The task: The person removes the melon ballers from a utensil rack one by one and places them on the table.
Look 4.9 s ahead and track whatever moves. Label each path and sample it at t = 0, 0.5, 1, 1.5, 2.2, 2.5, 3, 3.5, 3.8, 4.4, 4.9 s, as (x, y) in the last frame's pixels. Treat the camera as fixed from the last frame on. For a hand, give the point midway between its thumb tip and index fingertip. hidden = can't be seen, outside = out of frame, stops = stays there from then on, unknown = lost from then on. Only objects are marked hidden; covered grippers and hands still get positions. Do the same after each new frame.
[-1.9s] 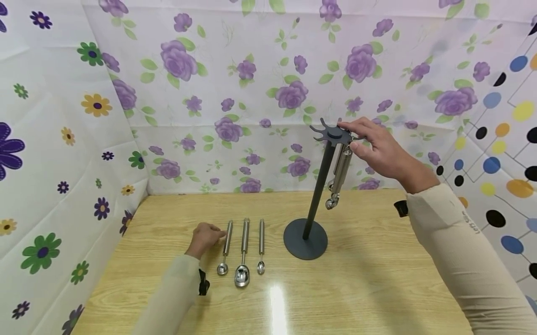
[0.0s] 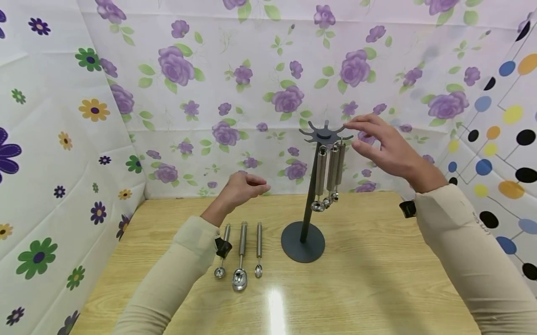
small steel melon baller: (321, 178) (321, 178) (321, 178) (321, 178) (321, 178) (300, 170) (302, 171) (300, 171) (302, 168) (285, 170) (266, 182)
left hand: (265, 185) (275, 182) (283, 178) (292, 171) (292, 165) (293, 165) (297, 168) (294, 168) (292, 165) (278, 168) (262, 180)
right hand: (342, 135) (337, 140) (336, 143) (333, 146) (326, 150) (332, 142) (327, 134) stops

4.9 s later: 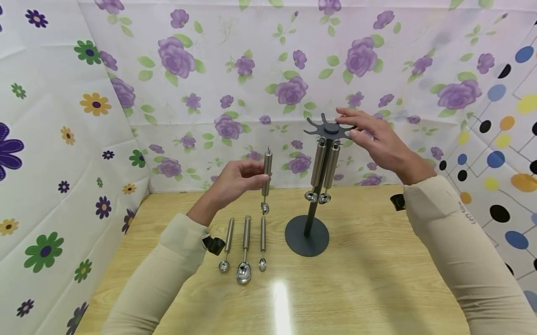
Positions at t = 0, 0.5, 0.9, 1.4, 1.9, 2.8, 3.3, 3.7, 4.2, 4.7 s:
small steel melon baller: (267, 180) (251, 197) (235, 202) (222, 214) (213, 224) (209, 236) (210, 237) (211, 238) (211, 242) (211, 243)
left hand: (265, 174) (252, 188) (237, 191) (226, 202) (215, 209) (212, 221) (213, 224) (214, 224) (214, 230) (214, 233)
right hand: (336, 127) (338, 127) (337, 131) (334, 139) (335, 136) (338, 134) (342, 131) stops

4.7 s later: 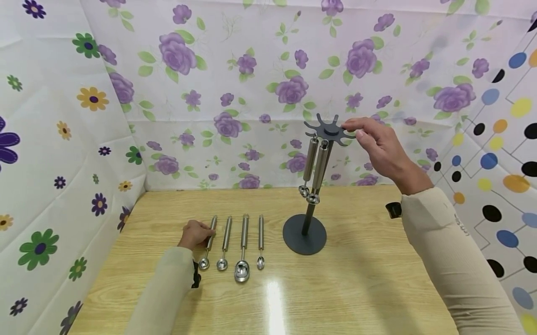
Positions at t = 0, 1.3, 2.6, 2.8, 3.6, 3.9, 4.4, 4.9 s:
steel melon baller: (309, 166) (309, 166) (305, 164) (302, 164) (263, 170) (249, 178) (227, 196) (215, 212)
left hand: (212, 231) (268, 174) (305, 158) (303, 157) (264, 164) (250, 171) (229, 187) (218, 200)

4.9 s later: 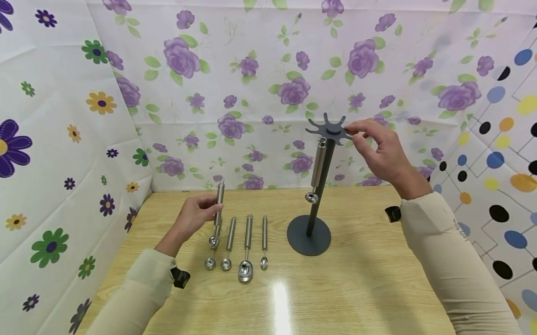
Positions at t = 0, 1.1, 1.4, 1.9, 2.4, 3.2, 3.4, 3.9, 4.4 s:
steel melon baller: (218, 212) (198, 229) (193, 233) (194, 237) (197, 242) stops
left hand: (221, 201) (202, 216) (197, 219) (199, 222) (202, 228) (204, 231) (204, 231) (203, 221) (220, 204)

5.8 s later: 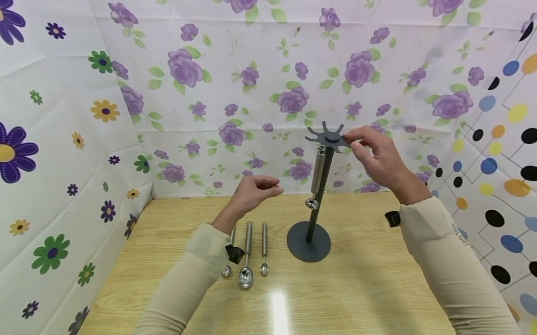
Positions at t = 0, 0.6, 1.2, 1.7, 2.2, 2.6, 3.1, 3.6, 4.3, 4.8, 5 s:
steel melon baller: (316, 177) (316, 177) (318, 176) (315, 178) (313, 177) (304, 176) (288, 179) (263, 187) (225, 202) (205, 212) (200, 216)
left hand: (277, 187) (306, 181) (317, 184) (314, 186) (311, 184) (302, 184) (288, 186) (264, 193) (227, 206) (208, 214) (203, 217)

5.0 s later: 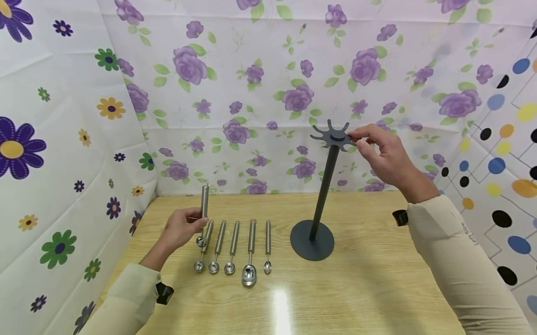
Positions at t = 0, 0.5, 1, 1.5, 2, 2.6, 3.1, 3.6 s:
steel melon baller: (204, 214) (198, 220) (194, 222) (191, 229) (188, 240) (189, 243) stops
left hand: (207, 215) (199, 219) (195, 222) (192, 226) (189, 239) (191, 243) stops

